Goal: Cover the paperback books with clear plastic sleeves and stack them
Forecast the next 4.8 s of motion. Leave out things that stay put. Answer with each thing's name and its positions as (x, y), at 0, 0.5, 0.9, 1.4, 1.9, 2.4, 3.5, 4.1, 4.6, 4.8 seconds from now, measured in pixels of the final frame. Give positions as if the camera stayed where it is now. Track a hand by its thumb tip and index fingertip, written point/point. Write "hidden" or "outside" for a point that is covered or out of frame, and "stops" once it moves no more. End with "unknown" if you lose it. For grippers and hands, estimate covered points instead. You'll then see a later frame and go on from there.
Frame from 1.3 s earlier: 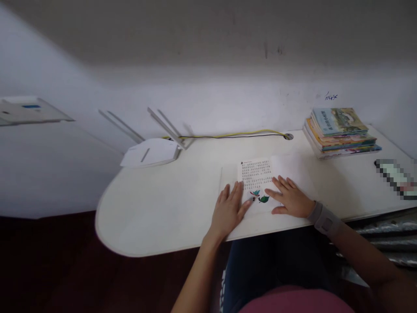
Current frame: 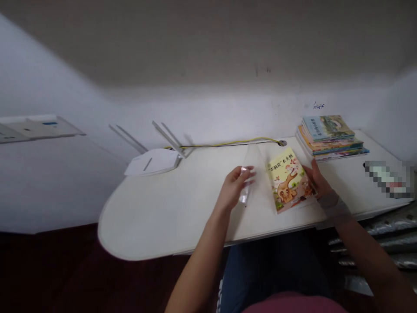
yellow illustrated paperback book: (289, 179) (291, 184) (290, 183) (282, 185) (286, 184) (284, 185) (286, 187) (284, 187) stops
clear plastic book sleeve: (255, 176) (243, 196) (247, 192) (247, 192) (240, 189) (238, 190) stops
left hand: (250, 170)/(250, 174) (226, 196)/(226, 185) (281, 209)/(273, 192) (271, 207)/(266, 189) (248, 203)/(238, 189) (254, 207)/(245, 194) (255, 206)/(243, 192) (255, 208)/(247, 192) stops
right hand: (306, 161)/(289, 166) (301, 180)/(298, 169) (311, 177)/(305, 173) (274, 181)/(264, 169) (251, 193)/(244, 182) (255, 180)/(249, 164) (262, 176)/(262, 167) (263, 184)/(262, 170) (266, 204)/(263, 188) (268, 204)/(263, 192)

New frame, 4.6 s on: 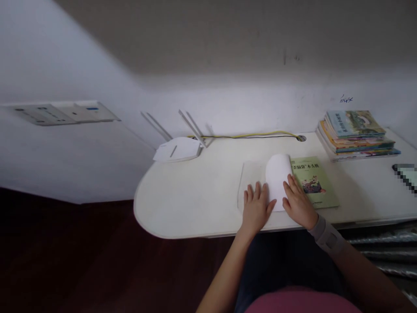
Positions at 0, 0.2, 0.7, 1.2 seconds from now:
left hand: (273, 201)/(265, 185) (274, 202)/(267, 187) (251, 198)/(251, 184) (241, 203)/(247, 186)

